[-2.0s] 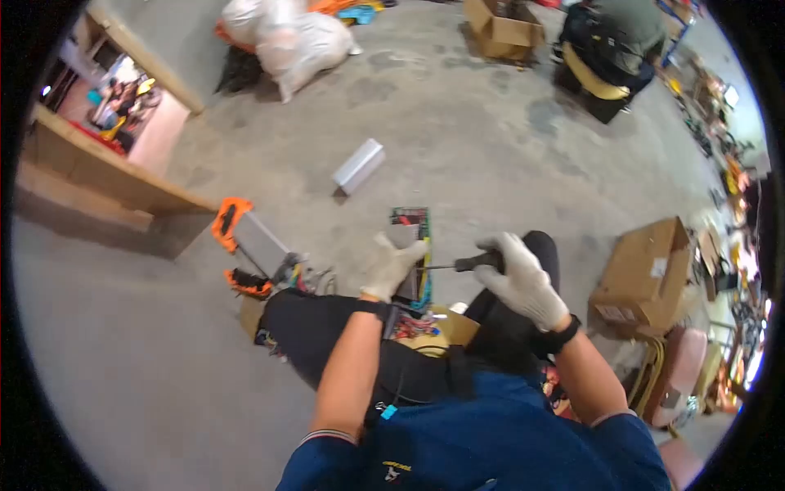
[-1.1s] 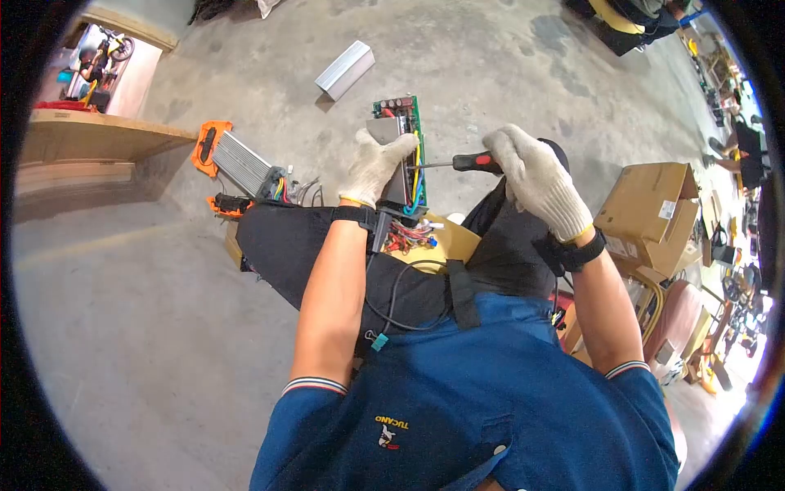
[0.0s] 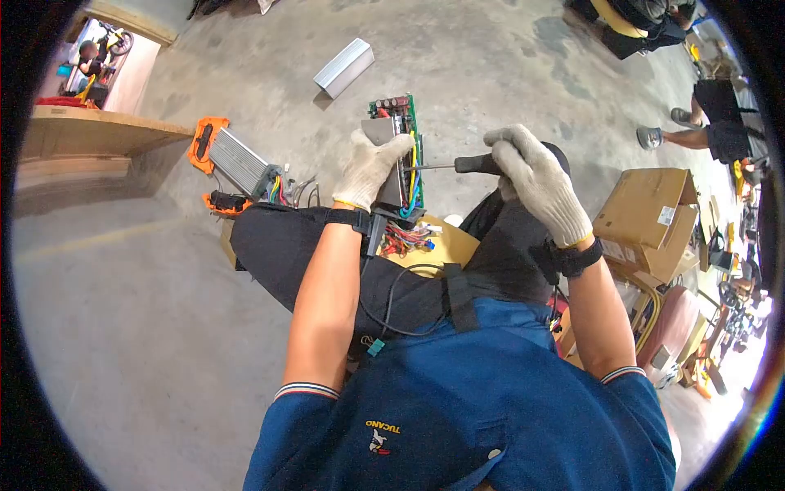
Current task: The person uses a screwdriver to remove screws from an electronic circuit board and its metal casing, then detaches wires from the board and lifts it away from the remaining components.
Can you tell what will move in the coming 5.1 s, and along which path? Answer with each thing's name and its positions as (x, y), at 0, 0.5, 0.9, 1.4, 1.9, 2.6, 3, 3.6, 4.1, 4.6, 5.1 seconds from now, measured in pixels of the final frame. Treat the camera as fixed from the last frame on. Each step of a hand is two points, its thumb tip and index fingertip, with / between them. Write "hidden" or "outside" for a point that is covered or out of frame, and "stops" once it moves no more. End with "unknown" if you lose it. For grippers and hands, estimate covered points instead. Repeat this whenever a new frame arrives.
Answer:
left hand: (409, 142)/(382, 135) (413, 136)/(400, 139) (410, 142)/(383, 136) (410, 142)/(379, 137) (407, 136)/(390, 136) (405, 138)/(392, 139) (407, 137)/(397, 136) (410, 138)/(400, 139) (407, 141)/(399, 137) (405, 139)/(394, 137) (411, 141)/(401, 136)
right hand: (492, 165)/(494, 153) (495, 152)/(495, 132) (498, 144)/(496, 134) (490, 161)/(490, 142) (488, 152)/(494, 128) (488, 161)/(489, 139) (493, 160)/(496, 141) (490, 160)/(489, 142) (490, 168)/(492, 152) stops

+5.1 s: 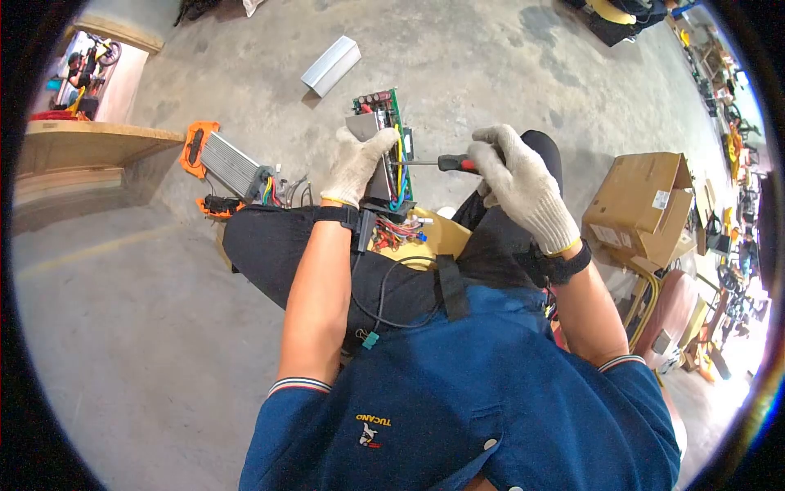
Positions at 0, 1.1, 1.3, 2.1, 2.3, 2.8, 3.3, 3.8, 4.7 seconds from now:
black and red screwdriver: (451, 162) (452, 157) (456, 156) (473, 144) (475, 144) (487, 139) (466, 140) (463, 141) (485, 142)
circuit board with metal plate and coloured wires: (383, 151) (383, 151) (383, 152) (383, 152) (382, 152) (384, 151) (387, 162) (392, 161) (396, 166)
left hand: (397, 134)/(387, 130) (396, 132)/(387, 133) (397, 131)/(387, 132) (397, 131)/(386, 132) (398, 131)/(388, 133) (382, 131)/(374, 120) (377, 141)/(382, 124) (386, 141)/(392, 126) (385, 142)/(392, 130)
right hand: (478, 161)/(478, 139) (483, 166)/(479, 141) (491, 165)/(486, 139) (507, 152)/(508, 132) (507, 150)/(510, 130) (518, 135)/(519, 128) (495, 134)/(496, 130) (492, 135)/(494, 132) (512, 136)/(512, 135)

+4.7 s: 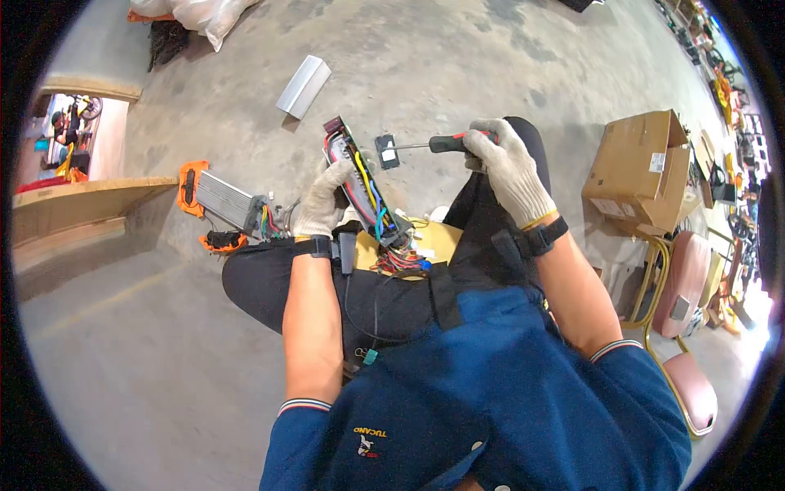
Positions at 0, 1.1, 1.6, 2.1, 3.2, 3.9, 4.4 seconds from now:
black and red screwdriver: (443, 144) (432, 174) (419, 184) (414, 182) (408, 186) (403, 179) (401, 181)
left hand: (344, 163)/(353, 147) (351, 153)/(354, 155) (358, 155)/(353, 154) stops
right hand: (469, 133)/(472, 130) (458, 177)/(459, 156) (443, 188)/(443, 165) (432, 178)/(441, 156) (424, 183)/(436, 161) (420, 174)/(417, 153) (418, 174)/(412, 159)

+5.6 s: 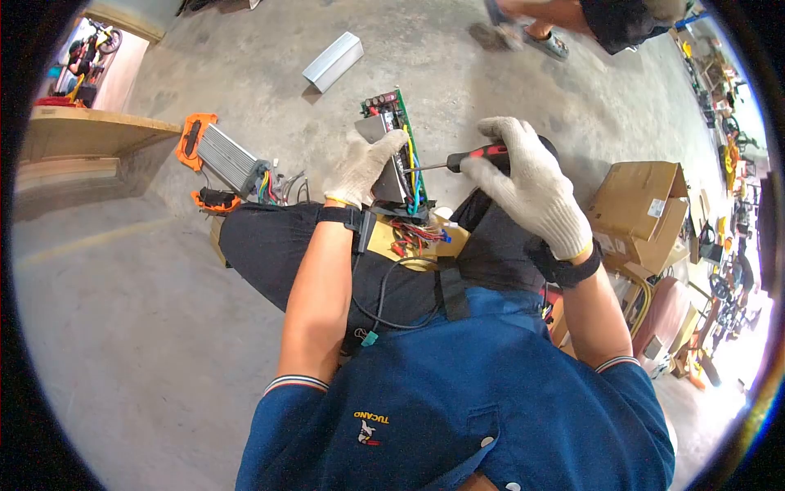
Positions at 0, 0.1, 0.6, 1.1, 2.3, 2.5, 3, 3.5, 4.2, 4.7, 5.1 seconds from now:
black and red screwdriver: (460, 161) (462, 164) (458, 162) (460, 160) (458, 160) (460, 162) (456, 163) (455, 161) (453, 156) (487, 142) (483, 144)
left hand: (403, 132)/(394, 139) (404, 130)/(395, 137) (403, 134)/(394, 138) (408, 139)/(388, 138) (394, 136)/(385, 135) (386, 137)/(378, 133) (386, 139)/(372, 137) (391, 135)/(385, 143) (394, 131)/(382, 139) (392, 129)/(387, 138) (392, 134)/(388, 135)
right hand: (482, 159)/(485, 140) (488, 160)/(489, 139) (483, 163)/(482, 144) (476, 158)/(484, 134) (468, 158)/(474, 142) (470, 162)/(469, 144) (471, 157)/(474, 139) (475, 157)/(477, 137) (482, 161)/(477, 137) (515, 149)/(519, 126) (510, 149)/(515, 129)

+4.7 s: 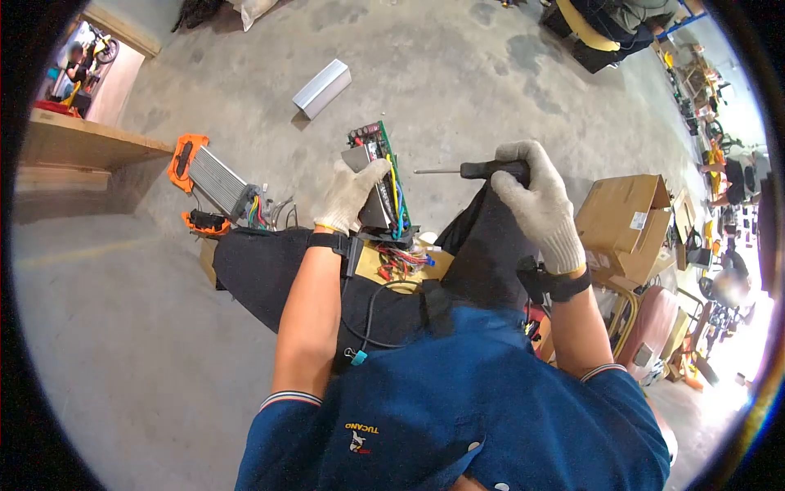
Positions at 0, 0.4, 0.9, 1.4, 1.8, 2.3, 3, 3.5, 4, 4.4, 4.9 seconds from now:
black and red screwdriver: (473, 171) (470, 172) (470, 170) (461, 171) (458, 172) (459, 172) (515, 168) (484, 174) (423, 180) (414, 184) (418, 187)
circuit board with metal plate and coloured wires: (379, 180) (382, 184) (382, 196) (387, 197) (387, 198) (387, 198) (399, 194) (388, 182) (383, 179) (382, 181) (387, 184)
left hand: (385, 159)/(380, 167) (385, 164)/(381, 164) (377, 176)/(381, 156) (382, 182)/(390, 162) (382, 180)/(388, 162) (383, 177)/(388, 160) (399, 167)/(404, 162) (387, 158)/(388, 156) (391, 157)/(391, 159) (392, 159)/(374, 160) (396, 183)/(390, 179)
right hand: (500, 176)/(504, 154) (496, 176)/(500, 157) (493, 174)/(497, 160) (483, 171)/(487, 158) (480, 171)/(484, 160) (479, 173)/(482, 160) (544, 173)/(541, 171) (484, 178)/(473, 179) (396, 207)/(406, 196) (392, 204)/(407, 199) (395, 209)/(410, 203)

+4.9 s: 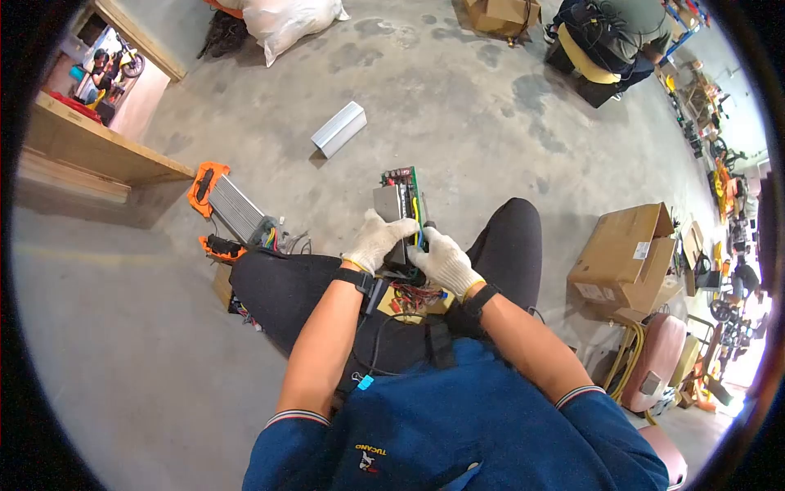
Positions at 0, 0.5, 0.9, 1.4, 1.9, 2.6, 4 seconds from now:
black and red screwdriver: (430, 227) (432, 229) (432, 228) (430, 228) (432, 229) (435, 232) (454, 276)
left hand: (411, 223)/(405, 219) (419, 223)/(405, 211) (430, 221)/(405, 201) (421, 218)/(406, 205) (420, 211)/(393, 196) (418, 214)/(402, 202) (418, 217)/(396, 201)
right hand: (408, 247)/(423, 242) (414, 248)/(427, 243) (410, 252)/(422, 235) (408, 253)/(423, 239) (411, 254)/(424, 237) (419, 250)/(424, 243) (463, 302)/(461, 277)

